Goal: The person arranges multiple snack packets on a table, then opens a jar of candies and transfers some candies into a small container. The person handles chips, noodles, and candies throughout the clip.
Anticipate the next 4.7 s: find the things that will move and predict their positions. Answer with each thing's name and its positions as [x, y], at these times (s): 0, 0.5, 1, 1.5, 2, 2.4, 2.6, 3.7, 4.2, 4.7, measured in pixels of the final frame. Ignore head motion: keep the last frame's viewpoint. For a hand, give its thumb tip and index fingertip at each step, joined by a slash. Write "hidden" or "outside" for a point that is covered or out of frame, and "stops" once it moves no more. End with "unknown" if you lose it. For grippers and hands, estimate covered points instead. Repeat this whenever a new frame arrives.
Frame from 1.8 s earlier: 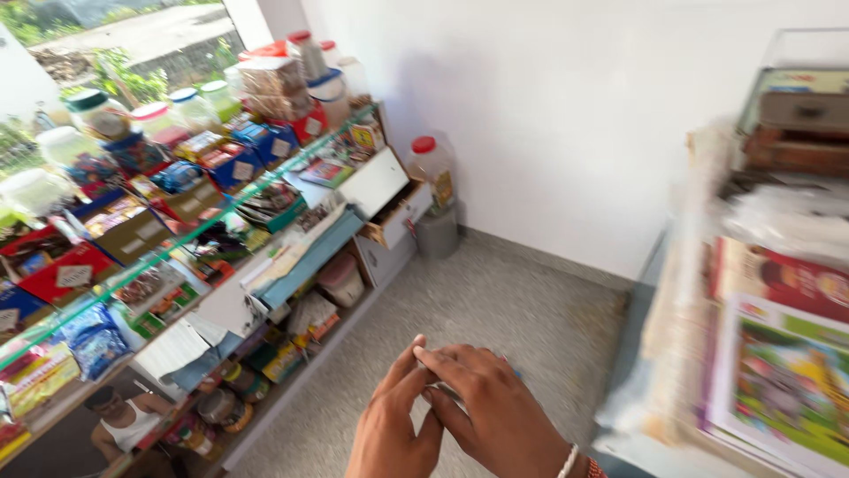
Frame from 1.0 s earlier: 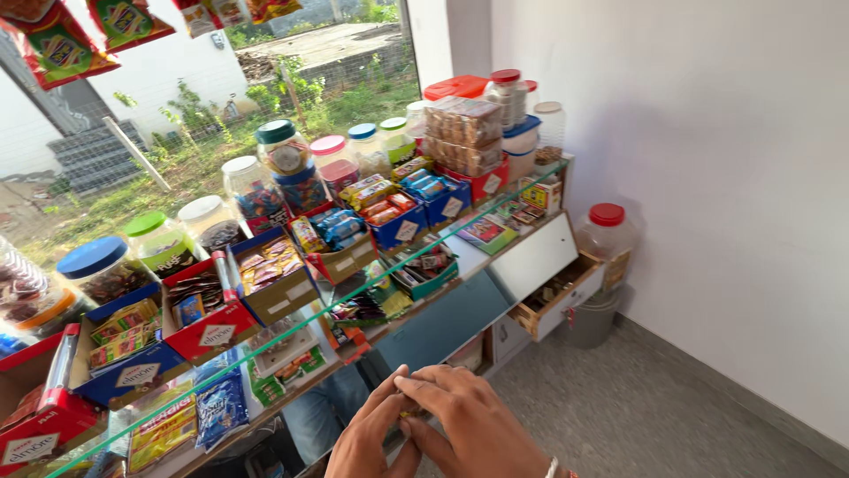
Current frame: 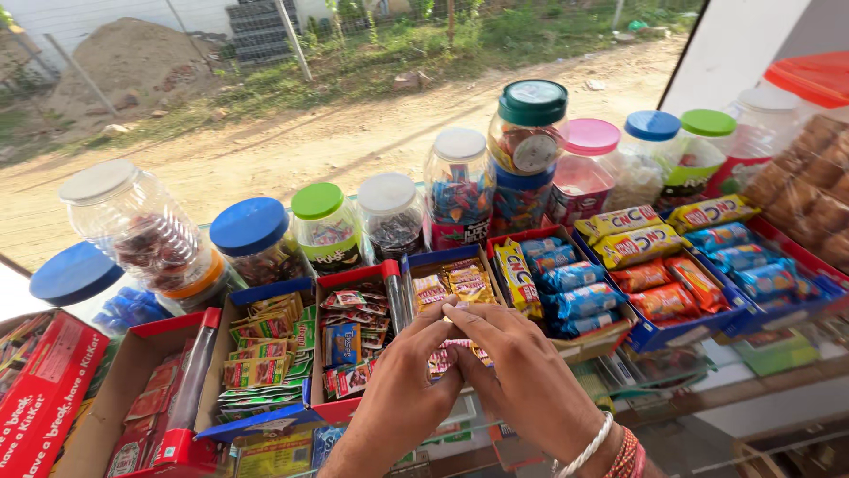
clear plastic candy jar: [268, 259] [268, 259] [289, 273] [244, 228] [275, 259] [378, 304] [399, 348] [373, 356] [374, 311] [336, 323]
round blue jar lid: [248, 226] [248, 226] [271, 238] [230, 179] [264, 184] [415, 284] [412, 320] [408, 328] [449, 246] [320, 264]
left hand: [455, 369]/[464, 321] [340, 345]/[323, 310] [284, 343]/[262, 310] [279, 333]/[269, 299] [221, 300]/[301, 272] [309, 299]/[371, 287] [342, 300]/[420, 315] [298, 327]/[371, 308] [365, 401]/[285, 277] [390, 377]/[305, 278]
right hand: [459, 355]/[449, 305] [315, 323]/[313, 257] [271, 277]/[267, 204] [231, 228]/[227, 141] [240, 233]/[304, 124] [384, 332]/[444, 190] [412, 422]/[410, 229] [390, 429]/[413, 210] [402, 272]/[463, 175] [291, 354]/[349, 170]

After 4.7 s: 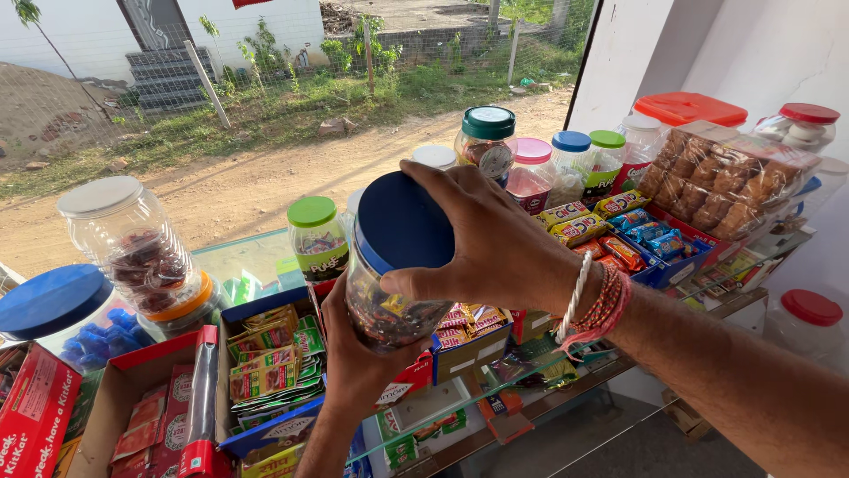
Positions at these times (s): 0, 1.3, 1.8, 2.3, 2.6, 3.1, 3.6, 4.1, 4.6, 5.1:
clear plastic candy jar: [394, 289] [367, 322] [419, 346] [467, 336] [466, 347] [470, 380] [471, 374] [473, 372] [486, 373] [485, 374]
round blue jar lid: [405, 226] [480, 261] hidden hidden hidden [455, 294] stops
left hand: [431, 340]/[349, 266] [401, 394]/[343, 328] [428, 416]/[359, 324] [486, 411]/[414, 297] [485, 422]/[413, 296] [483, 441]/[413, 315] [487, 432]/[416, 310] [486, 435]/[424, 314] [481, 436]/[435, 314] [488, 433]/[440, 314]
right hand: [393, 293]/[411, 161] [515, 227]/[463, 251] [526, 358]/[513, 249] [476, 413]/[519, 314] [495, 431]/[511, 318] [539, 370]/[506, 312] [515, 356]/[508, 312] [505, 354]/[495, 340] [525, 358]/[508, 321] [517, 358]/[507, 321]

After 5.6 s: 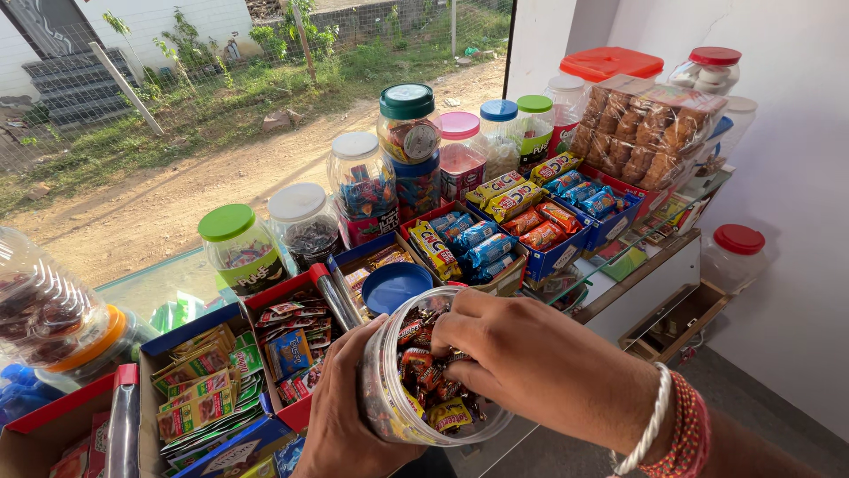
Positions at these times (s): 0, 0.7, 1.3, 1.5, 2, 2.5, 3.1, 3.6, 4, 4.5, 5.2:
clear plastic candy jar: [430, 374] [427, 360] [446, 354] [441, 365] [402, 276] [397, 209] [386, 227] [398, 262] [400, 254] stops
handful of brown-and-orange wrapped candies: hidden hidden hidden hidden hidden hidden hidden hidden [408, 235] [411, 211] [397, 196]
left hand: [437, 430]/[377, 320] [441, 422]/[370, 317] [472, 431]/[405, 309] [467, 443]/[392, 314] [436, 343]/[350, 237] [418, 255]/[348, 186] [410, 271]/[340, 209] [409, 299]/[363, 218] [402, 287]/[372, 202] [399, 224]/[397, 210] [353, 188]/[359, 179]
right hand: [447, 379]/[442, 349] [450, 368]/[441, 352] [447, 383]/[416, 336] [426, 398]/[396, 359] [370, 303]/[340, 276] [388, 227]/[364, 208] [376, 239]/[356, 226] [384, 230]/[377, 221] [412, 241]/[401, 227] [416, 195]/[411, 199] [423, 188]/[415, 196]

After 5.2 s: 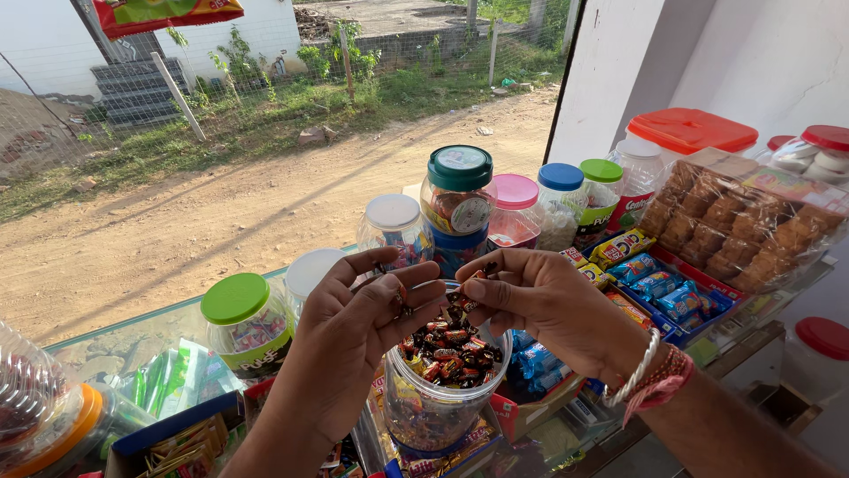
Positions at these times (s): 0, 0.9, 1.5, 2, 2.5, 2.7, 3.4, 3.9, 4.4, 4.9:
handful of brown-and-orange wrapped candies: [440, 287] [428, 307] [395, 280] [402, 277] [425, 287] [429, 287] [426, 288] [422, 287] [420, 281] [393, 272]
left hand: [384, 279]/[392, 257] [385, 273]/[422, 275] [367, 250]/[390, 249] [364, 247]/[391, 253] [387, 253]/[409, 254] [396, 262]/[412, 255] [388, 264]/[411, 261] [399, 276]/[411, 255] [412, 285]/[411, 252] [364, 270]/[378, 240]
right hand: [478, 280]/[463, 282] [449, 301]/[443, 273] [444, 335]/[436, 304] [459, 351]/[452, 340] [478, 250]/[464, 256] [472, 253]/[458, 262] [440, 256]/[438, 249] [443, 272]/[429, 247] [439, 285]/[427, 253] [445, 279]/[440, 266]

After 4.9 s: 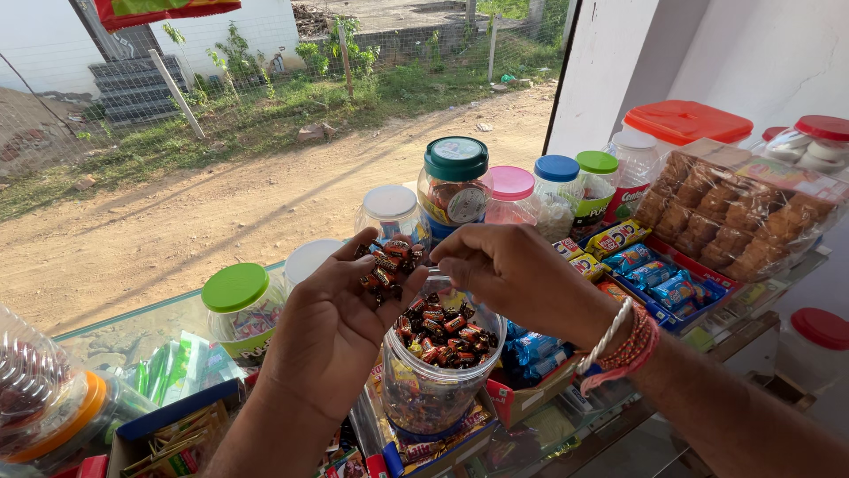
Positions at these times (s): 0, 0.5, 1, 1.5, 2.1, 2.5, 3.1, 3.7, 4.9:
handful of brown-and-orange wrapped candies: [391, 267] [389, 273] [394, 278] [426, 303] [435, 290] [414, 289] [379, 289] [387, 292] [367, 286]
left hand: [362, 264]/[376, 235] [356, 253]/[379, 241] [355, 261]/[376, 251] [402, 286]/[416, 263] [405, 265]/[437, 256] [395, 258]/[402, 249] [357, 262]/[372, 244] [363, 264]/[380, 245] [326, 257]/[361, 243]
right hand: [443, 272]/[437, 261] [445, 369]/[422, 357] [460, 300]/[451, 287] [473, 236]/[475, 223] [448, 265]/[443, 251] [472, 238]/[455, 236] [462, 357]/[467, 337] [456, 306]/[464, 302] [449, 271]/[448, 260]

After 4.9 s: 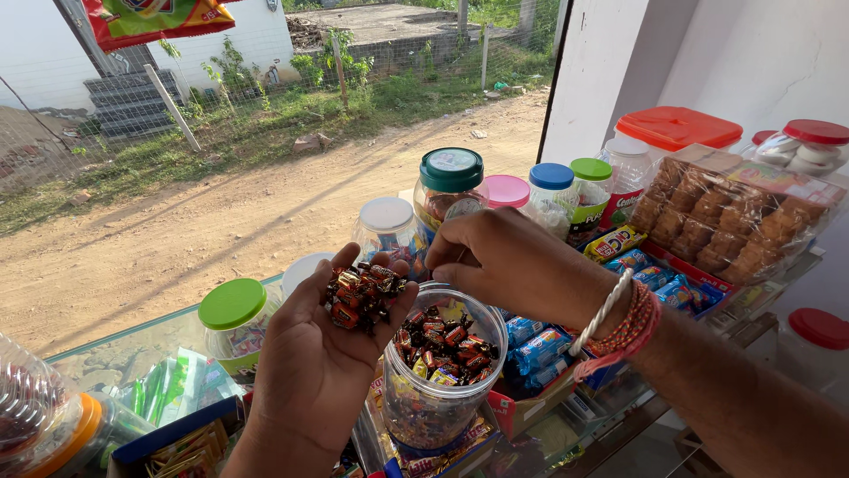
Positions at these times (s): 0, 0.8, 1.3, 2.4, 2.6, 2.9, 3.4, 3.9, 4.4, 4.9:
handful of brown-and-orange wrapped candies: [361, 295] [357, 298] [359, 302] [431, 274] [477, 256] [526, 245] [541, 272] hidden hidden hidden
left hand: [319, 267]/[354, 251] [313, 271]/[347, 256] [318, 273]/[349, 258] [398, 252]/[413, 233] [482, 231]/[482, 216] [553, 233]/[556, 210] [572, 244]/[581, 224] [597, 278]/[600, 258] [603, 289]/[611, 278] [619, 305]/[610, 278]
right hand: [443, 279]/[442, 267] [442, 341]/[441, 328] [436, 320]/[437, 294] [467, 229]/[447, 215] [505, 227]/[480, 216] [553, 234]/[524, 221] [552, 257]/[525, 242] [582, 279]/[554, 269] [583, 308]/[559, 294] [581, 326]/[550, 311]

